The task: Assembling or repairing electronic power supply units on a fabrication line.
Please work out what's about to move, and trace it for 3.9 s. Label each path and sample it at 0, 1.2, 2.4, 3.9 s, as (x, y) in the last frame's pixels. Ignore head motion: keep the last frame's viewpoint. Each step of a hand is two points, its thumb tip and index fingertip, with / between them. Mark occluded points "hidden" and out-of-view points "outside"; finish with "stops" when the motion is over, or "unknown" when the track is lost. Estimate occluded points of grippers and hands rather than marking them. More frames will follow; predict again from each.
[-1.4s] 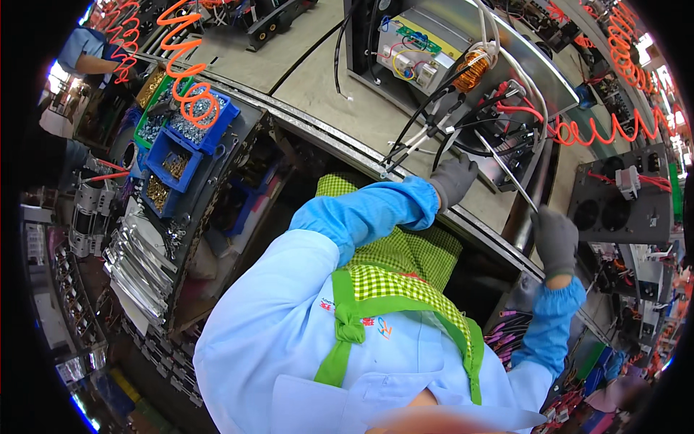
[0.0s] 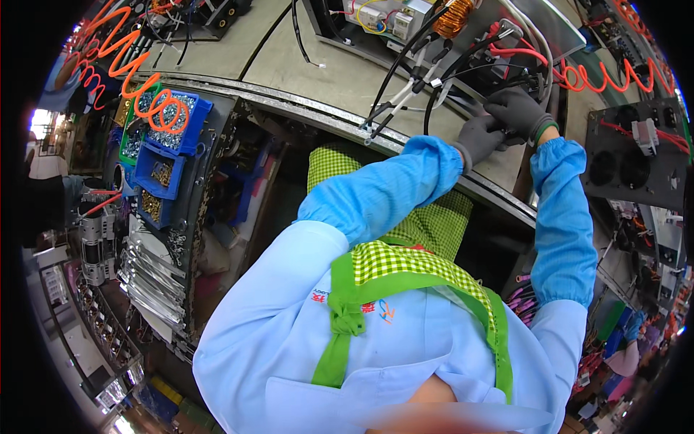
thin silver metal strip: (477, 100) (478, 101) (501, 120) hidden
left hand: (501, 134)/(504, 126) (508, 141)/(510, 130) (521, 159)/(525, 143) (144, 207)/(142, 199)
right hand: (492, 112)/(489, 104) (493, 109)/(494, 107) (526, 142)/(524, 124) (518, 133)/(518, 122)

